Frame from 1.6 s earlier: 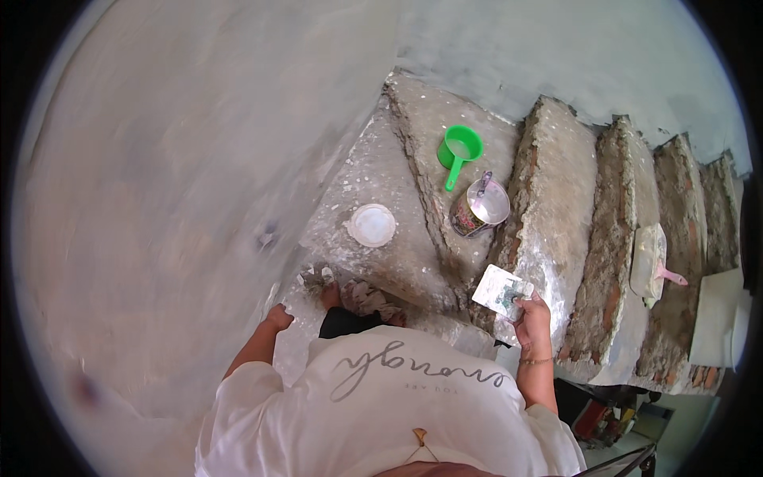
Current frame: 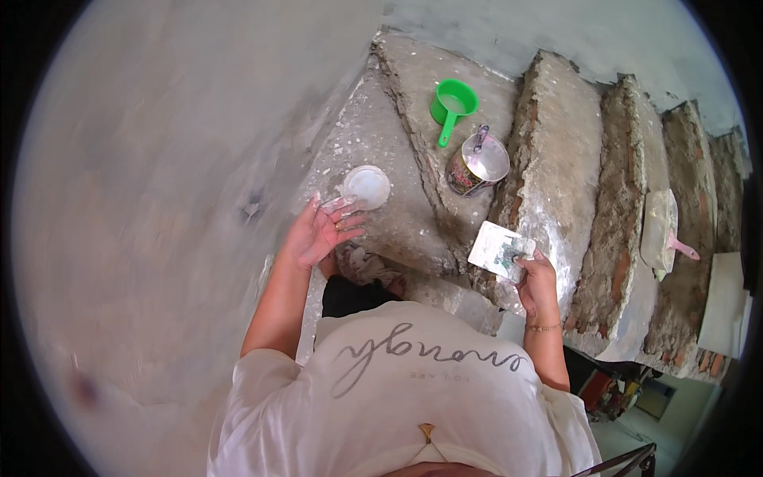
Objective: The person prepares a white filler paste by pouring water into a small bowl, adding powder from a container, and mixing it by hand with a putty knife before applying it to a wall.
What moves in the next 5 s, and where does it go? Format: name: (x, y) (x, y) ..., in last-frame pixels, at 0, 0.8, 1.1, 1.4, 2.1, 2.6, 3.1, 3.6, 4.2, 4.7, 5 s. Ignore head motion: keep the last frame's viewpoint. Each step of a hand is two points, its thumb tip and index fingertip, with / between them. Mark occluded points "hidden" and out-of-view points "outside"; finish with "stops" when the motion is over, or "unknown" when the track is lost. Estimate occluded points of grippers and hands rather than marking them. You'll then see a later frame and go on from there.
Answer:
green plastic water scoop: (453, 105) (453, 105) (453, 105) (453, 105) (453, 105) (456, 102) (409, 107) (349, 168) (342, 185) (336, 189) (334, 188)
wide putty knife: (501, 252) (466, 257) (429, 260) (424, 275) (430, 283) (431, 281) (429, 280) (418, 276) (407, 272) stops
left hand: (314, 192)/(352, 198) (304, 188)/(324, 195) (327, 204)/(331, 212) (371, 150)/(374, 166) (441, 107)/(441, 123) (452, 109)/(456, 126) (398, 140)/(404, 147) (349, 206)/(347, 213) (345, 224)/(341, 230) (339, 228)/(335, 233) (337, 228)/(334, 232)
right hand: (518, 259)/(515, 241) (483, 264)/(482, 249) (442, 266)/(442, 255) (436, 278)/(437, 269) (438, 292)/(438, 282) (438, 289)/(437, 279) (437, 285)/(436, 276) (425, 281)/(423, 272) (416, 275)/(414, 267) stops

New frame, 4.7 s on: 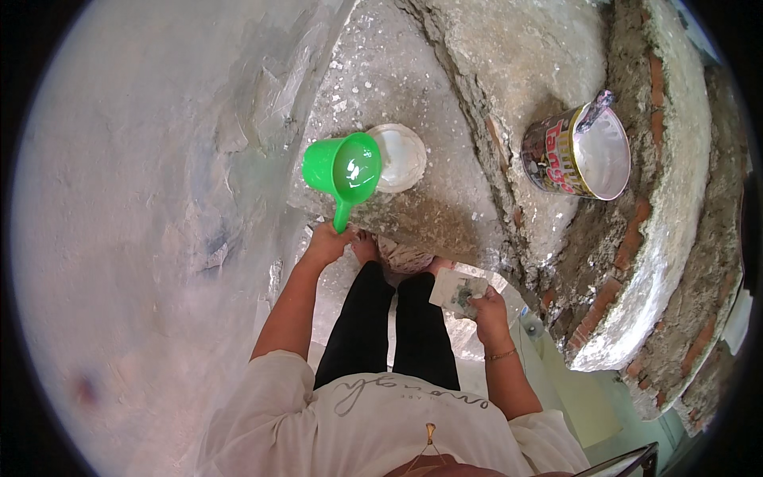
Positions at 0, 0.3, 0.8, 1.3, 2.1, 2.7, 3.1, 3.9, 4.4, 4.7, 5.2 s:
green plastic water scoop: (343, 169) (340, 168) (336, 164) (340, 151) (523, 30) stops
wide putty knife: (458, 292) (458, 292) (457, 289) (458, 287) (458, 286) (445, 234) (434, 207) (423, 183) stops
left hand: (354, 231)/(350, 235) (352, 230)/(348, 233) (351, 226)/(346, 230) (343, 217)/(350, 222) (526, 72)/(518, 82) (431, 30)/(451, 64) (334, 206)/(346, 212) (342, 229)/(350, 234) (371, 221)/(374, 224) (445, 209)/(444, 201) (477, 207)/(470, 190)
right hand: (469, 300)/(466, 284) (469, 299)/(466, 282) (469, 296)/(465, 279) (470, 293)/(466, 277) (468, 292)/(464, 277) (453, 242)/(451, 230) (447, 213)/(446, 204) (441, 194)/(451, 193) (465, 246)/(466, 231) (621, 228)/(623, 218) (595, 195)/(582, 193)

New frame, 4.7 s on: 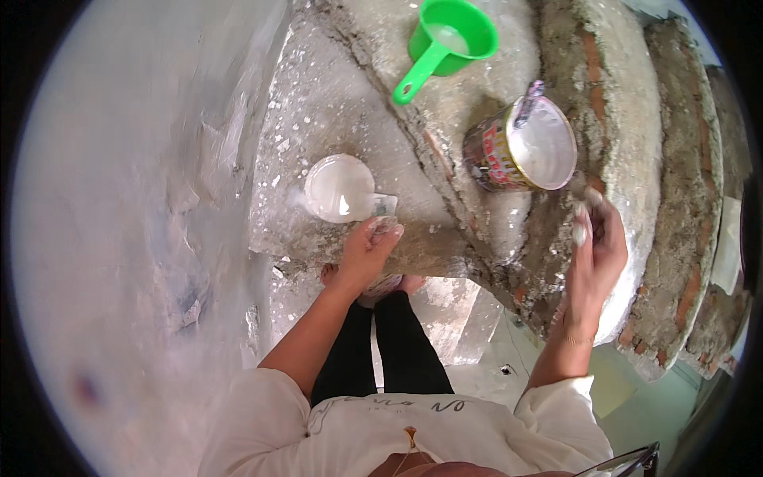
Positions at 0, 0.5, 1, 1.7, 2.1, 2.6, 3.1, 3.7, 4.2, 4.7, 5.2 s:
Tango tin of white powder: (521, 145) (517, 148) (394, 227) (304, 231) (280, 235) (281, 234) (285, 225) (293, 204) (293, 195) (300, 197) (302, 190)
narrow putty knife with purple handle: (528, 105) (528, 105) (373, 208) (350, 275) (351, 274) (345, 274) (381, 252) (441, 253) (445, 250) (450, 255) (455, 256)
left hand: (396, 232)/(395, 224) (426, 224)/(417, 208) (370, 271)/(318, 197) (324, 292)/(233, 230) (315, 297)/(218, 246) (307, 281)/(217, 244) (316, 259)/(236, 226) (325, 234)/(253, 203) (329, 225)/(265, 187) (333, 227)/(272, 190) (338, 226)/(276, 183)
right hand: (572, 215)/(574, 204) (544, 185)/(531, 187) (439, 254)/(428, 243) (367, 226)/(358, 231) (368, 276)/(357, 253) (365, 291)/(355, 265) (394, 290)/(392, 265) (436, 290)/(440, 269) (441, 286)/(442, 266) (441, 287)/(444, 269) (441, 291)/(444, 272)

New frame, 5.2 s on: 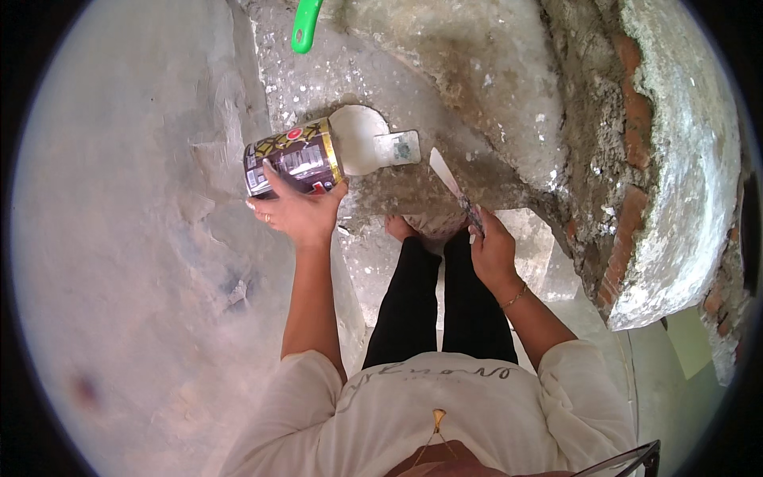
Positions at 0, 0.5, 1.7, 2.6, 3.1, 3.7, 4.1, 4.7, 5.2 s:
Tango tin of white powder: (294, 162) (296, 172) (298, 186) (321, 199) (419, 180) outside outside stops
narrow putty knife with purple handle: (459, 193) (461, 188) (452, 191) (464, 187) (481, 231) (557, 10) outside hidden hidden
left hand: (340, 184)/(261, 168) (335, 186)/(257, 177) (319, 208)/(249, 205) (292, 242)/(300, 203) (381, 226)/(340, 154) outside/(431, 9) (448, 79)/(399, 64) (414, 236)/(429, 236) (447, 229)/(460, 229)
right hand: (480, 232)/(480, 209) (484, 227)/(482, 204) (478, 229)/(475, 206) (492, 230)/(493, 205) (527, 294)/(531, 256) (652, 213)/(679, 156) (538, 235)/(537, 193) (428, 175)/(435, 152) (423, 156)/(439, 123)

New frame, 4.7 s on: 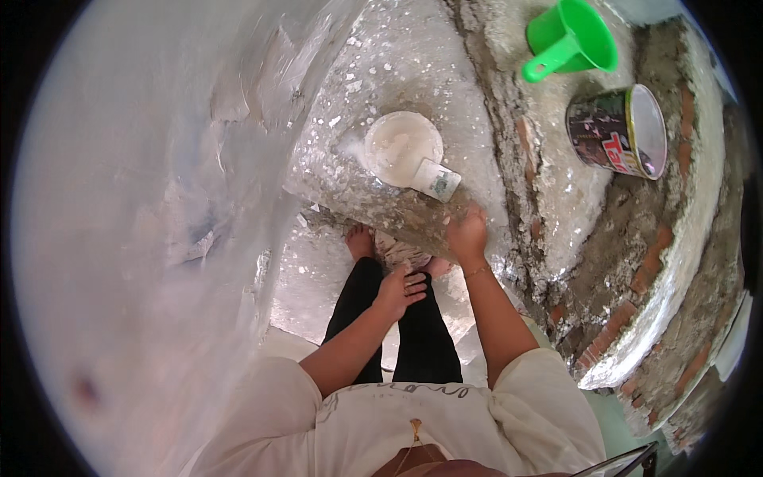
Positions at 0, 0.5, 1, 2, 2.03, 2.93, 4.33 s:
wide putty knife: (435, 180) (440, 179) (448, 151) (408, 144) (411, 144) (410, 150) (418, 157)
left hand: (406, 264)/(413, 269) (424, 268)/(431, 273) (435, 261)/(438, 263) (450, 266)/(449, 268) stops
right hand: (450, 218)/(466, 201) (442, 195)/(472, 178) (465, 144)/(465, 139) (417, 133)/(417, 128) (421, 132)/(422, 127) (421, 139)/(422, 133) (432, 151)/(432, 144)

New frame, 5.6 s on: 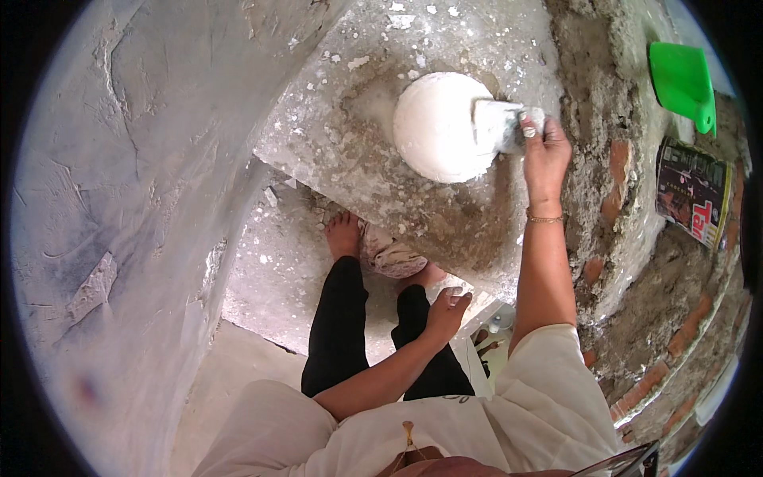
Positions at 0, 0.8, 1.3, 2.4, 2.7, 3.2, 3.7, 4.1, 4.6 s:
wide putty knife: (504, 126) (511, 151) (511, 166) (492, 139) (462, 146) (462, 136) (483, 131) (501, 137) (458, 145)
right hand: (524, 118)/(526, 117) (522, 163)/(527, 155) (528, 173)/(528, 176) (508, 139)/(509, 140) (487, 141)/(485, 136) (478, 130)/(481, 124) (501, 127)/(504, 125) (514, 138)/(515, 140) (477, 137)/(480, 132)

